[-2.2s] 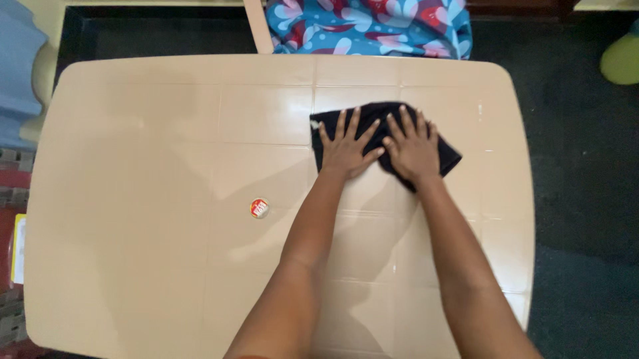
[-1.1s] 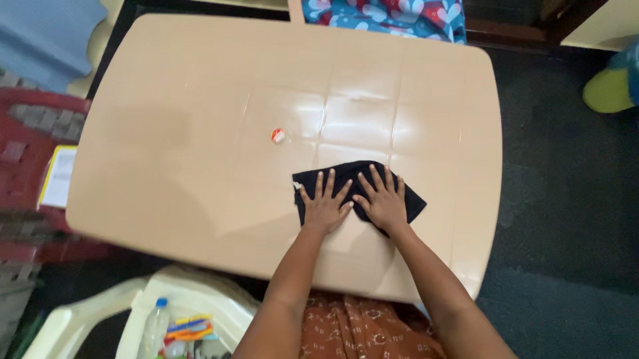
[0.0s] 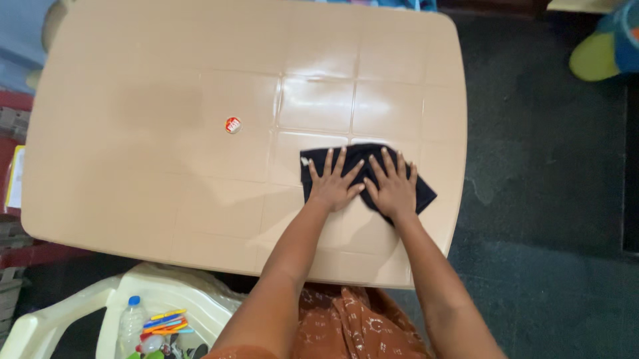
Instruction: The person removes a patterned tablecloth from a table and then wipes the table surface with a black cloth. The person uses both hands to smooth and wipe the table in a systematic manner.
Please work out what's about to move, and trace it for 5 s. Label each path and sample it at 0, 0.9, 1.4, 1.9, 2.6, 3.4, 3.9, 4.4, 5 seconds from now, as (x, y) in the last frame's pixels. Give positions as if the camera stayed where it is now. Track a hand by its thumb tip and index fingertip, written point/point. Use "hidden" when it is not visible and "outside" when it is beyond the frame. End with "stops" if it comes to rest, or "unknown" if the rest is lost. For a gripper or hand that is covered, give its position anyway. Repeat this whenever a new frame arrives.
black cloth: (364, 176) (389, 79) (410, 112) (406, 191) (354, 231) (213, 226) (206, 225) (206, 218) (123, 187)
left hand: (364, 188)/(362, 162) (389, 85)/(387, 62) (409, 123)/(408, 98) (415, 206)/(414, 180) (353, 259)/(356, 224) (199, 254)/(205, 212) (195, 227)/(172, 207) (210, 203)/(166, 219) (99, 185)/(109, 201)
right hand: (366, 180)/(372, 157) (393, 81)/(399, 59) (414, 113)/(423, 92) (418, 195)/(428, 174) (363, 248)/(371, 223) (226, 254)/(214, 224) (210, 258)/(200, 225) (225, 253)/(212, 226) (111, 210)/(100, 196)

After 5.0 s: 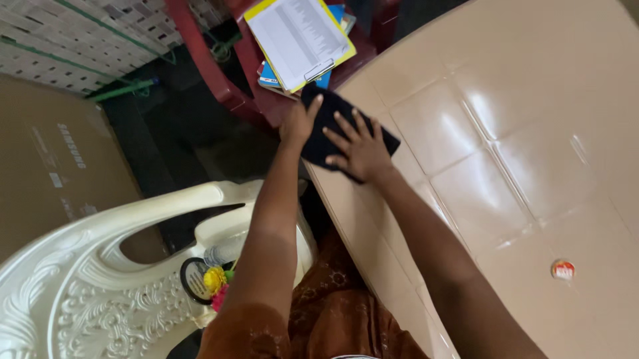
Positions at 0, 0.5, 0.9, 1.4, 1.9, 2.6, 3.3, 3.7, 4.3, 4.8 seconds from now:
black cloth: (344, 133) (440, 87) (394, 138) (379, 185) (451, 123) outside (566, 199) (568, 250) outside outside
left hand: (322, 100)/(305, 110) (420, 72)/(406, 52) (376, 126)/(356, 95) (372, 186)/(356, 154) (438, 100)/(422, 65) outside (556, 209)/(570, 172) (545, 252)/(551, 220) (630, 198)/outside outside
right hand: (328, 161)/(327, 130) (430, 103)/(444, 76) (389, 168)/(401, 141) (387, 232)/(394, 206) (436, 153)/(452, 123) outside (566, 232)/(597, 218) (569, 276)/(592, 262) outside outside

